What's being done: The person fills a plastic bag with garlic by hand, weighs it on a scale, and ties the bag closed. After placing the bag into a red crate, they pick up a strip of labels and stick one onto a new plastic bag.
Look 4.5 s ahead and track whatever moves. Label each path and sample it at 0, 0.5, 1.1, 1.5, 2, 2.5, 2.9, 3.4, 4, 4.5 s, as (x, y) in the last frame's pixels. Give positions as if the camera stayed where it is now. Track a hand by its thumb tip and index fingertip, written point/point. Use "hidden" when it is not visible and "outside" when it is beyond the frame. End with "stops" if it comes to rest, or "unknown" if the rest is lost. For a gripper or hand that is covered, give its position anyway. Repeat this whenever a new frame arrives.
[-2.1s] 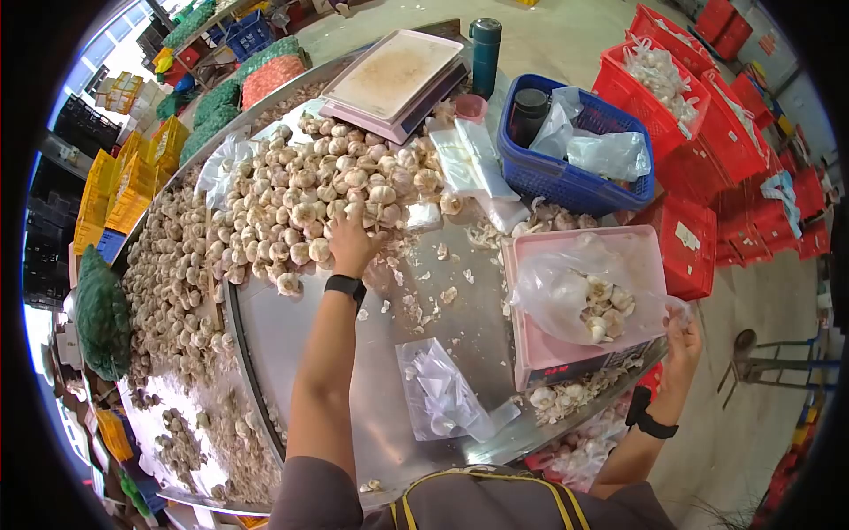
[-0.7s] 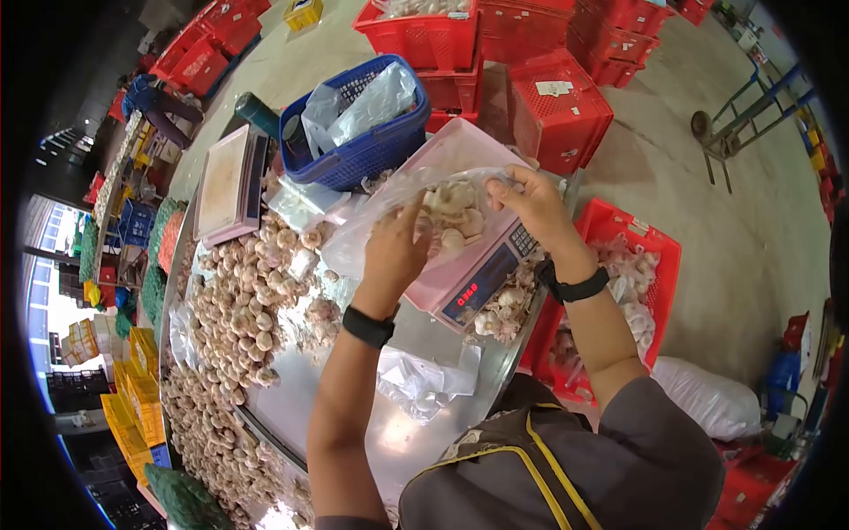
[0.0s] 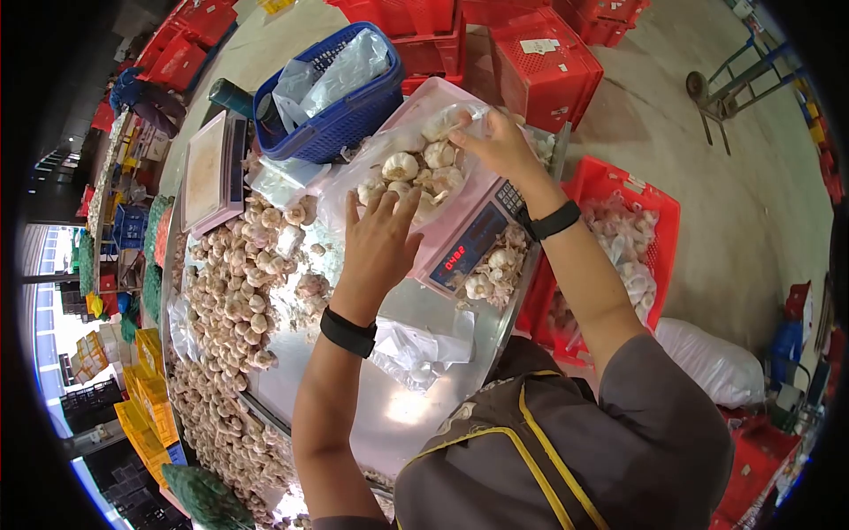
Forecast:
clear plastic bag of garlic: (411, 172) (379, 187) (359, 435) (381, 436) (377, 429) (367, 433) (378, 435) (469, 388) hidden hidden
clear plastic bag: (417, 350) (417, 350) (417, 350) (417, 350) (417, 350) (417, 350) (417, 350) (417, 350) (409, 340) (394, 339)
left hand: (414, 232)/(418, 187) (310, 303)/(312, 298) (346, 427)/(318, 410) (372, 455)/(362, 442) (393, 485)/(393, 486) (367, 459)/(377, 460) (392, 476)/(388, 482) (387, 386)/(381, 385) (400, 374)/(394, 376) (355, 389)/(352, 394)
right hand: (454, 135)/(467, 120) (405, 97)/(399, 108) (353, 424)/(341, 418) (377, 403)/(379, 410) (373, 355)/(367, 357) (378, 391)/(374, 396) (380, 402)/(375, 392) (517, 396)/(521, 390) (423, 368)/(415, 354) (557, 436)/(546, 428)

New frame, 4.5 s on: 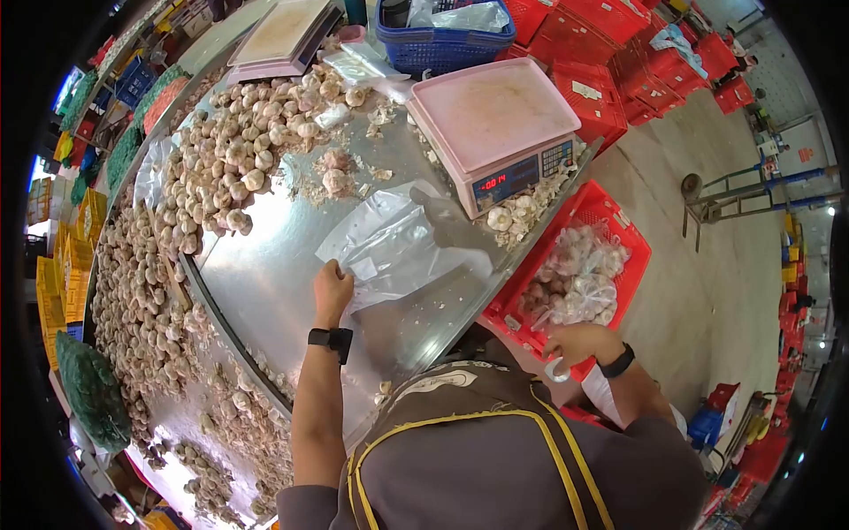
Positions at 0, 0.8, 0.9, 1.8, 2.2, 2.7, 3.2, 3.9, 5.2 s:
clear plastic bag: (393, 246) (352, 303) (355, 299) (306, 339) (285, 300) (267, 273) (243, 189) (255, 255) (516, 93)
left hand: (342, 273)/(335, 278) (335, 317)/(334, 323) (346, 317)/(349, 326) (249, 343)/(257, 347) (237, 309)/(244, 301) (216, 289)/(230, 278) (200, 172)/(210, 174) (212, 285)/(216, 281) (480, 73)/(469, 45)
right hand: (551, 368)/(539, 360) (338, 299)/(356, 307) (326, 305)/(352, 320) (329, 276)/(328, 291) (300, 232)/(301, 252) (290, 212)/(278, 222) (246, 129)/(251, 133) (295, 203)/(300, 211) (569, 100)/(569, 100)

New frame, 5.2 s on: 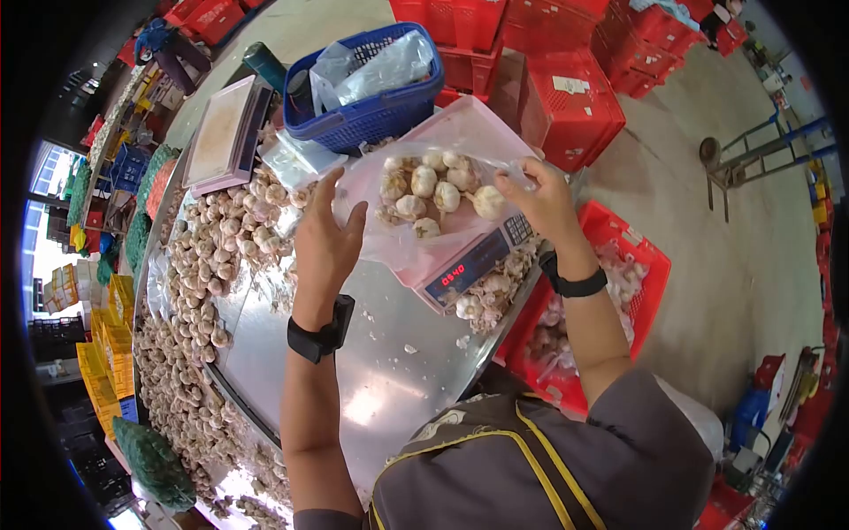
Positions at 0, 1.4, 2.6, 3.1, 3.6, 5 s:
clear plastic bag: (430, 196) (431, 196) (353, 353) (372, 442) (375, 430) (375, 416)
left hand: (363, 208)/(340, 172) (308, 296)/(267, 276) (235, 444)/(244, 446) (358, 505)/(338, 476) (352, 496)/(352, 491) (370, 525)/(368, 529)
right hand: (503, 181)/(508, 174) (506, 186)/(512, 169) (370, 408)/(329, 383) (354, 503)/(357, 502) (341, 479)/(332, 475) (386, 396)/(381, 394)

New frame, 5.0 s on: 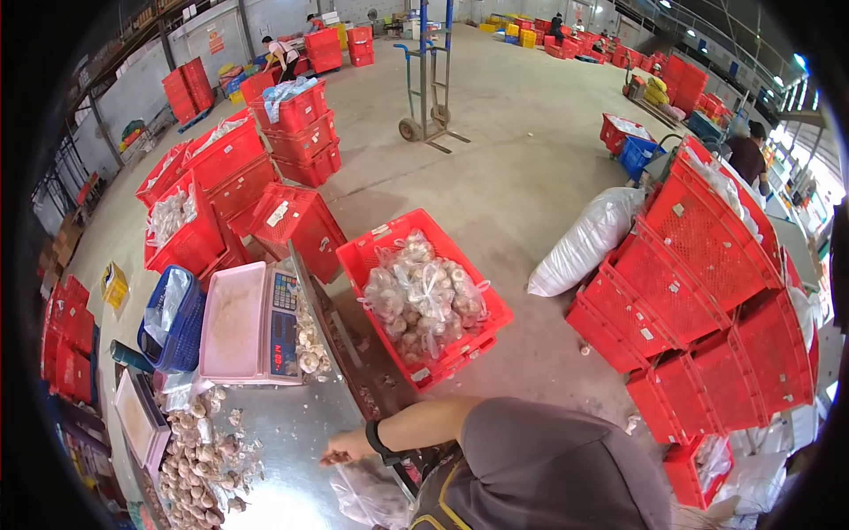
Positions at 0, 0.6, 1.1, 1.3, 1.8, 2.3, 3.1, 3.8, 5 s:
clear plastic bag: (369, 493) (389, 514) (412, 294) (385, 295) (385, 295) (385, 295) (385, 295) (385, 295) hidden
red crate of bagged garlic: (424, 298) (424, 298) (424, 298) (424, 298) (424, 298) (424, 298) (424, 298) (415, 295) (442, 175)
left hand: (372, 529)/outside (374, 502)/(386, 518) (413, 252)/(407, 252) (425, 280)/(416, 288) (427, 304)/(421, 313) (423, 236)/(423, 241) (463, 356)/(470, 369) (442, 349)/(456, 343) (391, 167)/(393, 177)
right hand: (323, 455)/(322, 458) (403, 426)/(401, 432) (536, 306)/(531, 306) (573, 263)/(569, 262) (605, 263)/(600, 263) (553, 190)/(549, 192) (415, 195)/(413, 198) (372, 232)/(378, 236) (471, 128)/(472, 130)

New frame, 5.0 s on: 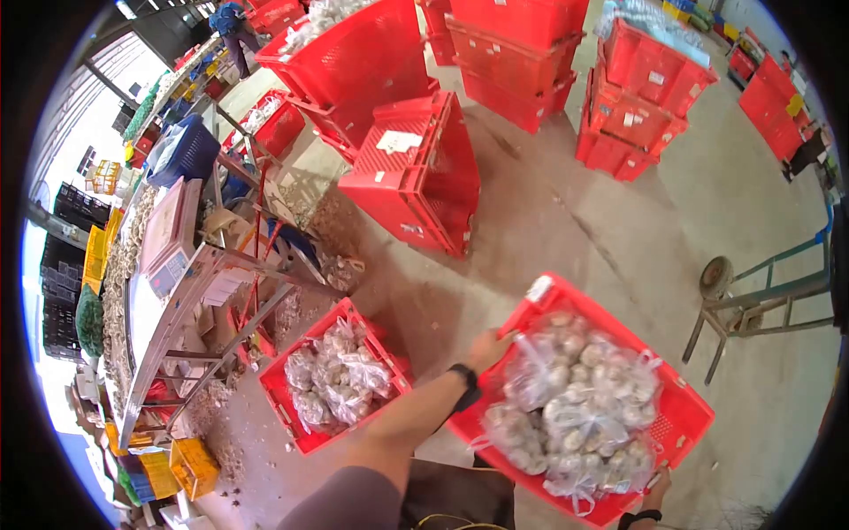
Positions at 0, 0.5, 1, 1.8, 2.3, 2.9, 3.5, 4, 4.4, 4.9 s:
red crate of bagged garlic: (581, 403) (603, 382) (612, 393) stops
red crate of bagged garlic: (337, 376) (337, 376) (337, 376) (356, 382) stops
empty red crate: (417, 170) (417, 170) (417, 170) (417, 170) (415, 192) (403, 263) (295, 370) (331, 372) (353, 372) (362, 378)
left hand: (512, 335)/(499, 340) (463, 386)/(462, 389) (293, 435)/(290, 436) (281, 413)/(281, 416) (334, 404)/(327, 394) (347, 475)/(350, 474) (292, 466)/(299, 467) (269, 438)/(267, 434) (281, 469)/(278, 457) (231, 455)/(235, 442)
right hand: (660, 466)/(657, 466) (610, 440)/(609, 437) (393, 360)/(402, 354) (378, 348)/(387, 349) (402, 177)/(414, 178) (367, 267)/(371, 259) (250, 441)/(257, 411) (345, 458)/(356, 465) (395, 433)/(405, 422) (300, 446)/(310, 415)

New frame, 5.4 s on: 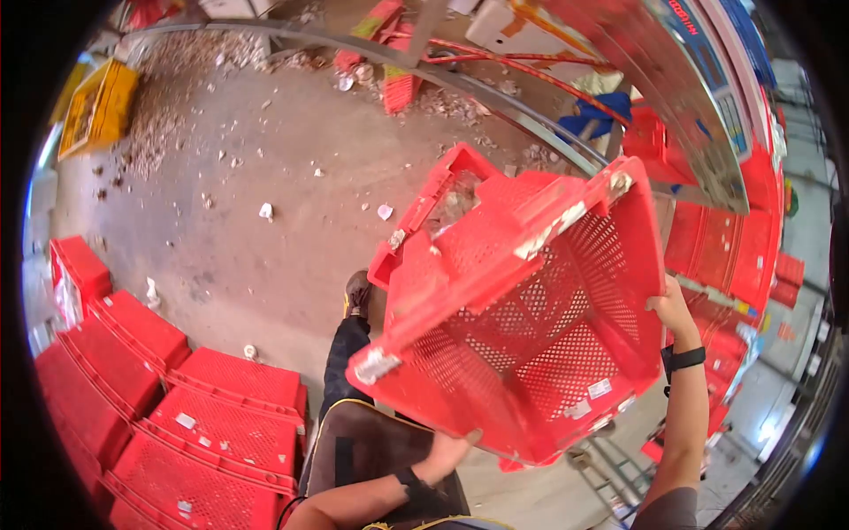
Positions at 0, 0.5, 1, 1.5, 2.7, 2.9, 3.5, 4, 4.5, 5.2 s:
empty red crate: (515, 311) (509, 274) (514, 287) (514, 276) (587, 321) (587, 321) hidden hidden hidden hidden
blue and white label strip: hidden hidden hidden hidden (745, 365) (745, 365) (745, 365) (743, 355) (757, 363) (762, 367)
left hand: (480, 428)/(472, 411) (499, 382)/(494, 375) (500, 388)/(496, 379) (501, 391)/(495, 379) (587, 460)/(581, 457) (610, 444)/(604, 445) (707, 341)/(705, 339) (716, 369)/(713, 366) (724, 382)/(724, 376) (770, 393)/(769, 387)
right hand: (650, 307)/(640, 277) (610, 217)/(591, 195) (610, 228)/(594, 215) (604, 214)/(607, 176) outside/(510, 527) (547, 515)/(546, 509) (711, 434)/(709, 430) (753, 378)/(758, 376) (769, 376)/(768, 375) (759, 393)/(761, 391)

